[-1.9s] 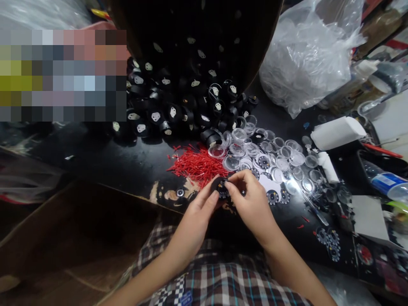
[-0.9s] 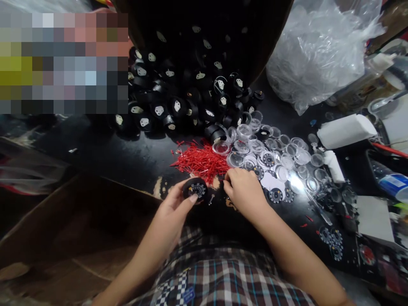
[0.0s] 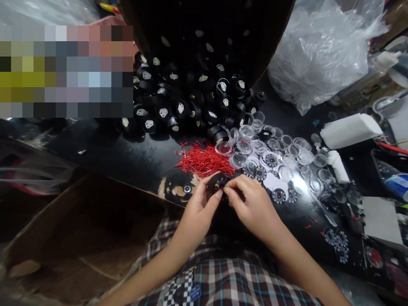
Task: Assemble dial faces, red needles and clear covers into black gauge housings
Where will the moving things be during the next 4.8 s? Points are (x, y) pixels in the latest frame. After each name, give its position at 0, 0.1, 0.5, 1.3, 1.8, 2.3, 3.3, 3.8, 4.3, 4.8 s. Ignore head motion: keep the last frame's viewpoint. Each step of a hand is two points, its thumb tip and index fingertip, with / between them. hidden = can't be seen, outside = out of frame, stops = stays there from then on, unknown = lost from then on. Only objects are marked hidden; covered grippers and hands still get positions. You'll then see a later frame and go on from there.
black gauge housing: (217, 184) (217, 184) (220, 185) (219, 185) (226, 191) (228, 189) (196, 209) hidden hidden hidden
black gauge housing: (218, 136) (218, 136) (218, 136) (218, 136) (218, 136) (218, 136) (218, 136) (219, 135) (208, 131) (238, 182)
black printed dial face: (219, 184) (220, 184) (223, 186) (222, 185) (227, 191) (229, 189) hidden hidden hidden hidden
black printed dial face: hidden hidden hidden hidden hidden hidden hidden hidden (263, 173) (243, 182)
clear round cover: hidden hidden hidden hidden hidden (274, 159) (200, 211) hidden hidden hidden
left hand: (222, 188)/(221, 175) (223, 189)/(222, 177) (225, 192)/(223, 182) (220, 192)/(219, 178) (223, 188)/(224, 180) (224, 183)/(230, 181) (191, 211)/(193, 195) (220, 140)/(221, 129) (208, 138)/(203, 127) (234, 181)/(234, 176)
right hand: (226, 189)/(226, 194) (227, 189)/(228, 196) (228, 191)/(231, 200) (228, 191)/(224, 190) (254, 176)/(250, 176) (274, 165)/(269, 157) (223, 180)/(223, 192) (218, 192)/(219, 202) (260, 178)/(259, 171) (250, 178)/(247, 175)

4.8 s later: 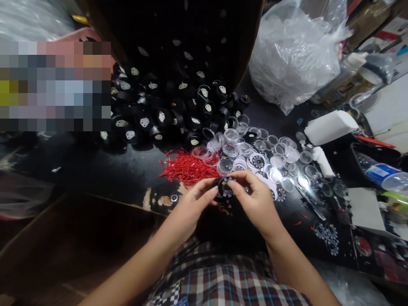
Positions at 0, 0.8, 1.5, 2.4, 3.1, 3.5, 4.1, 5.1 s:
black gauge housing: (222, 187) (220, 196) (213, 214) (186, 191) (190, 187) (208, 190) (209, 194) (214, 192)
black printed dial face: (226, 187) (224, 197) (216, 216) (188, 190) (191, 187) (211, 190) (212, 194) (215, 192)
red gauge needle: hidden hidden hidden (209, 188) (211, 193) (212, 193) (211, 197) (214, 191)
left hand: (218, 187)/(219, 181) (218, 194)/(222, 184) (216, 216)/(217, 203) (187, 192)/(189, 185) (197, 189)/(196, 177) (212, 196)/(211, 183) (211, 197)/(210, 185) (208, 189)/(214, 186)
right hand: (232, 182)/(230, 179) (227, 188)/(226, 188) (223, 213)/(217, 203) (213, 190)/(215, 193) (216, 194)/(218, 200) (217, 194)/(217, 200) (214, 198)/(221, 209) (242, 169)/(240, 159)

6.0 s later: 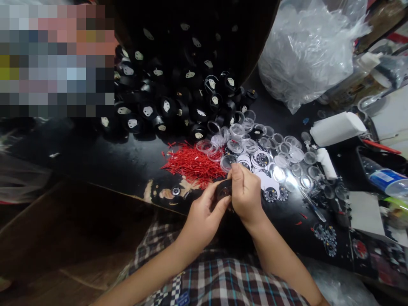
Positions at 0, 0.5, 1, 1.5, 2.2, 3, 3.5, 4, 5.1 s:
black gauge housing: hidden hidden (155, 130) (179, 174) (214, 185) (218, 192) (196, 195) (202, 186) (212, 185)
black printed dial face: hidden hidden hidden (248, 166) (235, 177) (221, 194) (196, 195) (204, 185) (216, 186)
red gauge needle: hidden hidden hidden hidden hidden hidden hidden (222, 180) (217, 190)
left hand: (230, 195)/(231, 182) (126, 180)/(127, 160) (154, 135)/(145, 128) (166, 167)/(183, 165) (201, 176)/(216, 174) (217, 196)/(219, 182) (200, 197)/(200, 186) (204, 184)/(204, 175) (214, 190)/(214, 179)
right hand: (233, 166)/(229, 183) (200, 183)/(197, 190) (234, 179)/(232, 180) (251, 162)/(250, 164) (241, 171)/(237, 163) (222, 188)/(228, 185) (225, 183)/(222, 184) (227, 182)/(227, 186) (221, 189)/(223, 197)

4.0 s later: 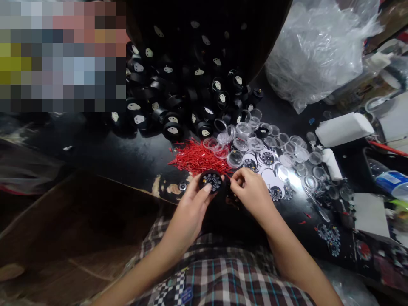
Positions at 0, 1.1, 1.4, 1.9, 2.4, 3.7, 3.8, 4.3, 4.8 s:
black gauge housing: (210, 182) (220, 182) (218, 183) (220, 184) (224, 184) (228, 190) (223, 190) (206, 202) hidden
black printed dial face: (212, 182) (223, 183) (224, 183) (224, 184) (225, 185) hidden hidden hidden hidden
red gauge needle: (228, 178) (224, 187) (222, 188) (223, 186) (225, 184) hidden hidden hidden hidden
clear round cover: hidden hidden hidden hidden (242, 146) (229, 191) (225, 192) (208, 202) hidden
left hand: (212, 180)/(212, 172) (222, 187)/(222, 176) (219, 188)/(220, 178) (219, 182)/(222, 176) (216, 183)/(218, 171) (232, 192)/(233, 180) (228, 193)/(229, 181) (200, 210)/(202, 194) (172, 137)/(170, 123)
right hand: (233, 180)/(233, 184) (229, 186)/(230, 194) (226, 188)/(230, 198) (227, 183)/(225, 188) (240, 151)/(241, 145) (238, 164)/(234, 181) (232, 164)/(230, 181) (211, 180)/(217, 193) (206, 195)/(210, 204)

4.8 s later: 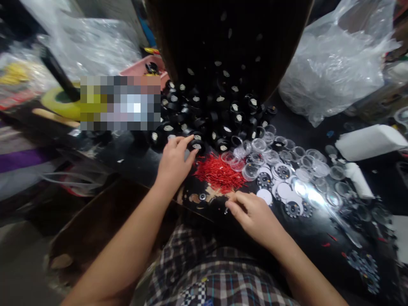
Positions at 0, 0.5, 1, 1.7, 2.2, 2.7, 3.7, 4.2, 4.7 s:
black gauge housing: (196, 147) (210, 181) (230, 190) (240, 199) (234, 210) (225, 198) (228, 194) (231, 194) (231, 197)
black printed dial face: (264, 198) (263, 193) (248, 192) (245, 202) (235, 201) (226, 199) (230, 194) (233, 195) (235, 198)
left hand: (193, 152)/(192, 140) (213, 179)/(204, 174) (220, 182)/(232, 180) (238, 199)/(239, 189) (229, 214)/(236, 198) (226, 199)/(228, 189) (232, 199)/(227, 191) (234, 200)/(232, 191) (234, 203)/(232, 197)
right hand: (222, 205)/(225, 214) (265, 197)/(265, 188) (248, 198)/(246, 195) (246, 195)/(246, 195) (246, 208)/(241, 201) (246, 189)/(246, 194) (235, 202)/(235, 206) (239, 200)/(238, 204) (240, 203)/(241, 210)

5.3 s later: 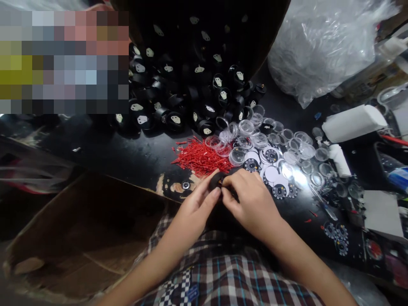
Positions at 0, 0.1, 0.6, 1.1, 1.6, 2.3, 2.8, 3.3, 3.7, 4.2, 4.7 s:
black gauge housing: (217, 183) (217, 184) (216, 188) (221, 179) (226, 190) (203, 200) hidden hidden hidden hidden hidden
black gauge housing: (175, 121) (175, 121) (175, 121) (175, 121) (175, 121) (175, 121) (170, 119) (172, 142) (217, 188) (221, 179) (220, 188)
black printed dial face: (219, 187) (219, 188) (218, 189) (222, 179) hidden hidden hidden hidden hidden hidden hidden
black printed dial face: hidden hidden (253, 184) (253, 184) (253, 184) (253, 184) (253, 184) (253, 181) (240, 173) (223, 179) (223, 190)
clear round cover: hidden hidden (260, 141) (238, 168) (228, 191) (207, 202) hidden hidden hidden hidden hidden
left hand: (218, 188)/(218, 173) (217, 186)/(219, 177) (225, 183)/(220, 178) (213, 174)/(222, 175) (232, 197)/(232, 181) (198, 204)/(202, 188) (175, 126)/(170, 109) (177, 147)/(164, 136) (203, 173)/(219, 176) (218, 178)/(220, 169) (223, 190)/(222, 178)
right hand: (226, 187)/(222, 189) (225, 185)/(222, 190) (255, 151)/(256, 146) (248, 164)/(242, 156) (232, 169)/(233, 186) (216, 173)/(218, 190) (204, 195)/(207, 205) (255, 183)/(256, 176) (247, 172)/(248, 172) (230, 172)/(231, 171) (226, 184)/(232, 181)

